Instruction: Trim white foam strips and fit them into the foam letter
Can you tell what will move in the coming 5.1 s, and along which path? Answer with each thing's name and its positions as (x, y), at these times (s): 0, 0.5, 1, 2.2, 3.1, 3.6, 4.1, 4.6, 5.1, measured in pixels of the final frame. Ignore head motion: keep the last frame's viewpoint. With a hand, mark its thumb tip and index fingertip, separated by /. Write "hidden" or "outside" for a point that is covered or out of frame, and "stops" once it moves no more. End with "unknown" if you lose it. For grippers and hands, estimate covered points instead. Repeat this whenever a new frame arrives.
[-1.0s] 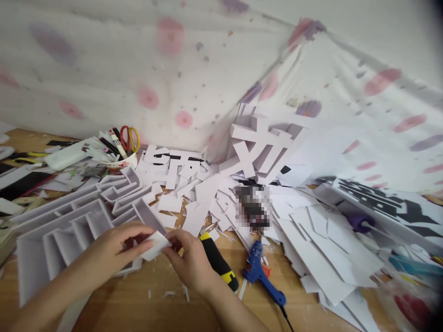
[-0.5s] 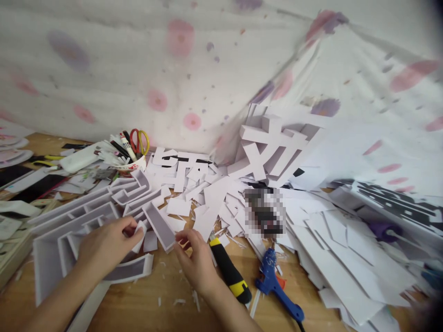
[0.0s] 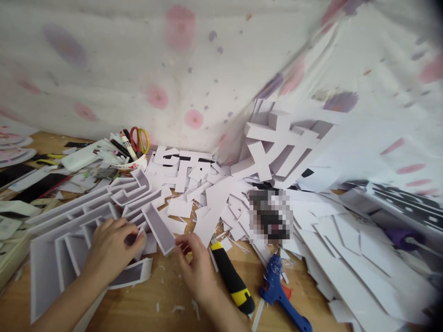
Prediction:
small white foam strip: (140, 240) (139, 244) (142, 242) (147, 238) (157, 233) (166, 224) (159, 240) stops
left hand: (142, 231)/(137, 239) (142, 231)/(134, 245) (147, 232)/(135, 245) (149, 231)/(144, 232) (144, 233)/(157, 226) (145, 225)/(153, 216) (146, 241)/(165, 225) (152, 231)/(169, 224) (150, 234)/(168, 225)
right hand: (180, 249)/(175, 244) (181, 249)/(176, 245) (181, 250)/(175, 245) (156, 247)/(160, 242) (154, 241)/(156, 239) (171, 234)/(166, 235) (159, 249)/(161, 242) stops

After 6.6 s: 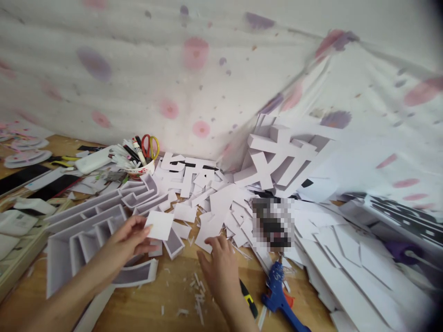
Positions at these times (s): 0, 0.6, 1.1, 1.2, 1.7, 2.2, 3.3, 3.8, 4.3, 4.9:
small white foam strip: (159, 225) (154, 227) (165, 246) (172, 250) (180, 250) (195, 253) hidden (195, 262) (194, 263) (189, 269)
yellow and black utility knife: (244, 295) (244, 295) (244, 295) (239, 287) (227, 270) (241, 266) (218, 283) (224, 270) (219, 273) (220, 266)
left hand: (155, 226)/(152, 226) (155, 223)/(155, 221) (164, 230)/(165, 224) (173, 234)/(185, 243) (182, 245)/(192, 236) (207, 265)/(206, 248) unknown
right hand: (203, 251)/(204, 245) (177, 260)/(181, 235) (175, 241)/(167, 238) (180, 243)/(173, 237) (224, 270)/(225, 258) (238, 271)/(231, 256) (211, 287)/(208, 279) (216, 274)/(214, 270) (212, 274)/(210, 271) (213, 267)/(210, 265)

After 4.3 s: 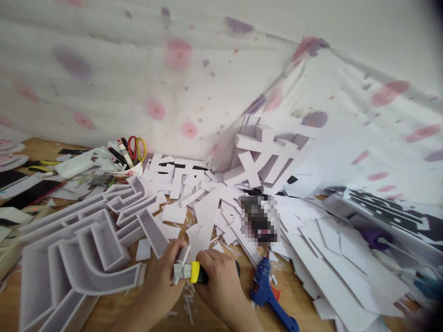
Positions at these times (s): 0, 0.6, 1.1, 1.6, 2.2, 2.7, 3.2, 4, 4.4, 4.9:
small white foam strip: (181, 264) (176, 270) (164, 284) (155, 261) (145, 237) (178, 255) (185, 255) (183, 258) (182, 261) (181, 263)
yellow and black utility knife: (206, 272) (207, 265) (210, 250) (212, 251) (214, 250) (209, 261) (207, 272) (208, 266) (207, 267) (206, 261)
left hand: (181, 268)/(189, 251) (176, 268)/(185, 254) (171, 277)/(175, 269) unknown
right hand: (200, 274)/(198, 271) (202, 267)/(198, 265) (204, 249)/(202, 248) (204, 245)/(205, 238) (205, 246)/(206, 236) (201, 268)/(196, 257) (197, 273)/(194, 267) (198, 269)/(197, 268) (199, 267)/(198, 267) (197, 264)/(196, 264)

